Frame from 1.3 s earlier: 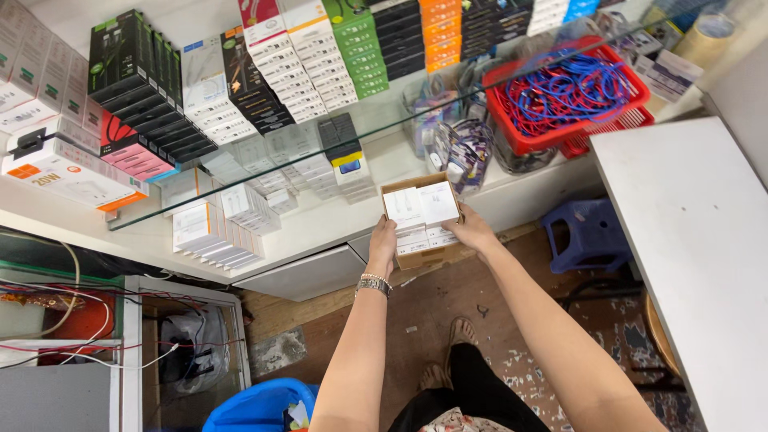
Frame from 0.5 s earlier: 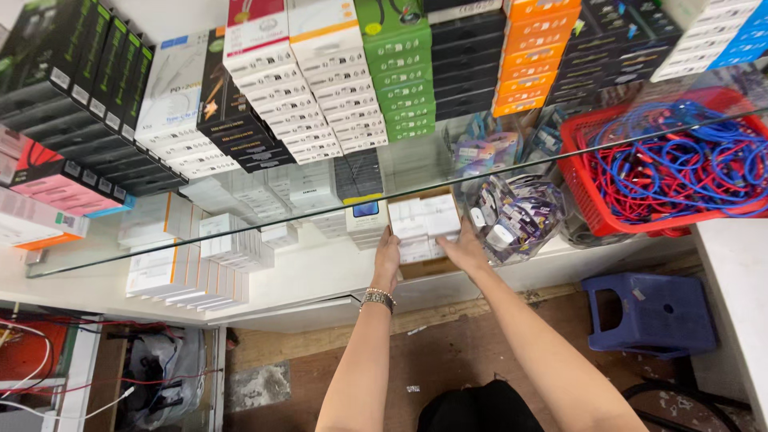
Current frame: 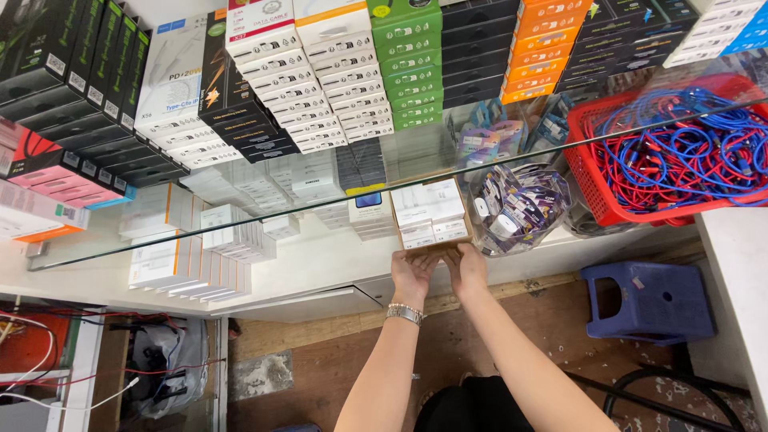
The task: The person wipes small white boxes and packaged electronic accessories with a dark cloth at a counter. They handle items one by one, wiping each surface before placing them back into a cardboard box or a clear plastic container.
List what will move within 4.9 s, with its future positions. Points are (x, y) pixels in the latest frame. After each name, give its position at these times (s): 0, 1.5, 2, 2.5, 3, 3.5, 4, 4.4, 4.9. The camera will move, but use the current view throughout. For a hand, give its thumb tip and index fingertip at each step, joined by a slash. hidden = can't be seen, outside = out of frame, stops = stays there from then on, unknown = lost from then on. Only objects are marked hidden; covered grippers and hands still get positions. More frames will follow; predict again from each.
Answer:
cardboard box of small white boxes: (430, 218) (406, 193) stops
clear plastic container: (518, 208) (508, 206) (513, 212) (619, 282) outside outside outside outside outside
left hand: (405, 249)/(419, 245) (471, 209)/(451, 204) (476, 229)/(460, 211) (569, 281)/(557, 252) outside outside outside outside outside
right hand: (459, 245)/(456, 238) (534, 215)/(550, 213) (541, 223)/(541, 206) (664, 303)/(670, 277) outside outside outside outside outside

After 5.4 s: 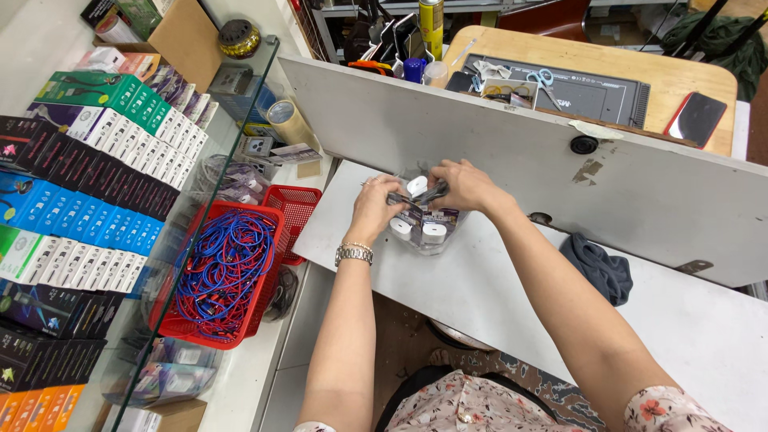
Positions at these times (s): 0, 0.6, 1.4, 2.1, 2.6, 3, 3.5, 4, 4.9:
thick bunch of purple charger packs: (416, 208) (418, 227) (432, 206) (538, 280) (517, 274) (528, 277) stops
small bunch of purple charger packs: hidden hidden hidden hidden hidden hidden (436, 246) (440, 240) (415, 240)
left hand: (406, 211)/(404, 200) (404, 224)/(406, 213) (405, 165)/(396, 158) (528, 237)/(519, 228) (512, 239)/(490, 225) (524, 233)/(513, 218) (438, 255)/(435, 222) (441, 244)/(440, 227) (411, 224)/(408, 215)
right hand: (434, 212)/(436, 191) (437, 207)/(430, 202) (452, 136)/(454, 128) (566, 237)/(565, 232) (548, 252)/(554, 242) (536, 238)/(545, 225) (460, 226)/(458, 202) (505, 276)/(507, 251) (471, 219)/(480, 194)

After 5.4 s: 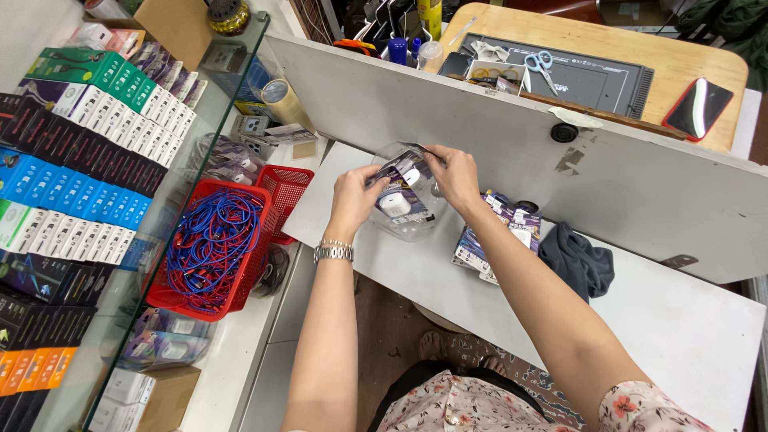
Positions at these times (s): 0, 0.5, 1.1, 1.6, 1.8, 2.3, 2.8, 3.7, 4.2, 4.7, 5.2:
clear plastic container: (404, 194) (404, 194) (404, 194) (404, 194) (404, 194) (404, 194) (404, 194) (441, 191) (471, 202) (501, 226) (494, 218)
small bunch of purple charger packs: (402, 194) (405, 206) (502, 188) (502, 249) (498, 245) (489, 232) (489, 232) hidden hidden hidden hidden
left hand: (386, 180)/(383, 171) (397, 191)/(396, 180) (491, 170)/(488, 155) (511, 217)/(511, 206) (506, 210)/(505, 200) (491, 186)/(493, 170) (361, 196)/(331, 184) (407, 205)/(386, 175) (438, 228)/(418, 202) (460, 255)/(439, 219) (455, 249)/(430, 215)
right hand: (428, 156)/(427, 150) (433, 171)/(431, 162) (567, 130)/(555, 128) (553, 214)/(549, 211) (543, 216)/(557, 213) (473, 223)/(504, 203) (451, 225)/(475, 200) (495, 202)/(494, 183) (489, 223)/(497, 203) (500, 195)/(509, 192) (460, 231)/(456, 211)

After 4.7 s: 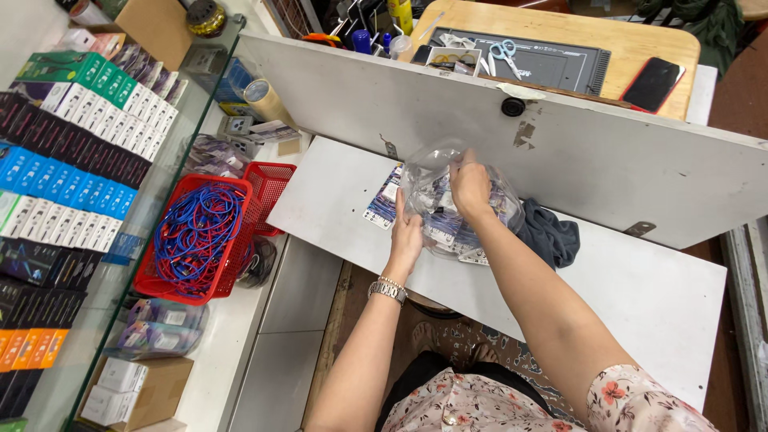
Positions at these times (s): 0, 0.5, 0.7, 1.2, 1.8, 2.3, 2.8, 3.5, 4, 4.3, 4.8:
clear plastic container: (454, 192) (445, 185) (443, 179) (445, 181) (435, 180) (453, 180) (453, 180) (434, 174) (426, 171) (432, 162) (402, 159)
dark gray cloth: (548, 235) (548, 235) (548, 235) (548, 235) (548, 235) (548, 235) (548, 235) (550, 215) (425, 164) (414, 153) (405, 171)
small white scrap: hidden hidden hidden hidden (451, 198) (582, 239) (593, 223) stops
left hand: (417, 221)/(397, 190) (410, 215)/(388, 186) (408, 212)/(388, 184) (410, 205)/(387, 174) (419, 212)/(385, 197) (441, 217)/(403, 206) (439, 220)/(403, 207) (416, 213)/(380, 194) (420, 215)/(384, 192) (413, 214)/(384, 183) (394, 202)/(357, 171)
right hand: (452, 165)/(462, 161) (420, 202)/(415, 183) (426, 200)/(426, 192) (429, 209)/(427, 199) (453, 200)/(460, 193) (593, 242)/(594, 241) (603, 249)/(599, 250) (563, 216)/(580, 201) (431, 167)/(452, 148) (401, 174)/(404, 141) (411, 166)/(414, 148)

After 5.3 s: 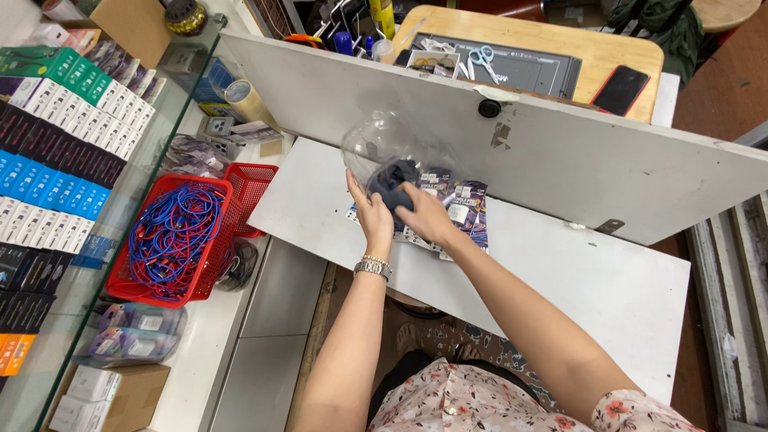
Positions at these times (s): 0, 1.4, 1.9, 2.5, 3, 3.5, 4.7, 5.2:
clear plastic container: (390, 156) (308, 172) stops
dark gray cloth: (392, 185) (439, 157) (468, 196) (452, 210) (467, 188) (458, 183) (467, 188) (492, 213)
purple charger blister pack: hidden (407, 198) (415, 193) (423, 178) (435, 175) (434, 180) (442, 182) (438, 194)
left hand: (375, 194)/(345, 166) (284, 202)/(292, 212) (413, 219)/(403, 214) (415, 188)/(424, 188) (446, 204)/(449, 195) (450, 216)/(451, 197) (446, 183)/(433, 171) (442, 180)/(421, 177)
right hand: (400, 214)/(400, 196) (469, 149)/(456, 150) (488, 187)/(481, 185) (436, 211)/(453, 191) (457, 186)/(469, 170) (437, 184)/(459, 156) (469, 181)/(447, 180) (471, 219)/(478, 204)

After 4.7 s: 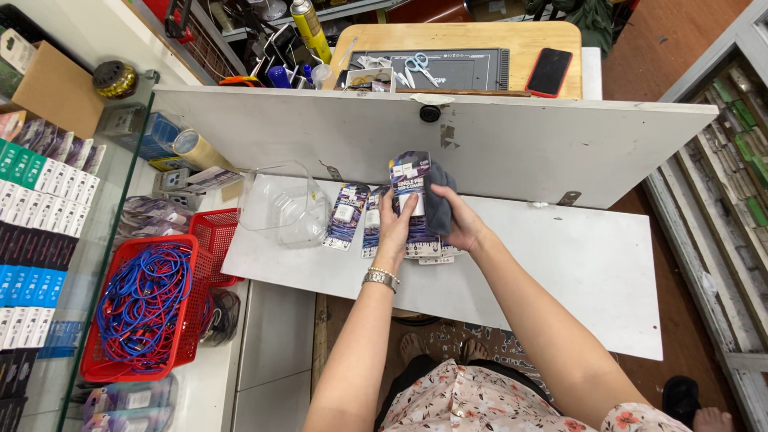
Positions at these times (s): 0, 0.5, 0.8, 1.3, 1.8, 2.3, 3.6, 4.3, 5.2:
dark gray cloth: (434, 194) (464, 213) (494, 207) (501, 236) (501, 236) (501, 236) (501, 236) (501, 236) (430, 196)
purple charger blister pack: (409, 196) (409, 206) (430, 209) (441, 205) (296, 141) (250, 172) (263, 186) stops
purple charger blister pack: hidden hidden hidden hidden (426, 213) (426, 213) (420, 220) (432, 216) (425, 239)
left hand: (414, 194)/(399, 184) (409, 191)/(389, 191) (423, 193)/(412, 192) (441, 206)/(427, 193) (281, 173)/(279, 161) (240, 175)/(239, 165) (395, 201)/(398, 199) (417, 206)/(399, 197) (432, 217)/(428, 204)
right hand: (435, 188)/(415, 191) (445, 224)/(449, 207) (482, 215)/(494, 195) (458, 193)/(453, 177) (321, 127)/(327, 129) (270, 158)/(271, 154) (430, 191)/(433, 190) (450, 227)/(447, 226) (421, 200)/(444, 178)

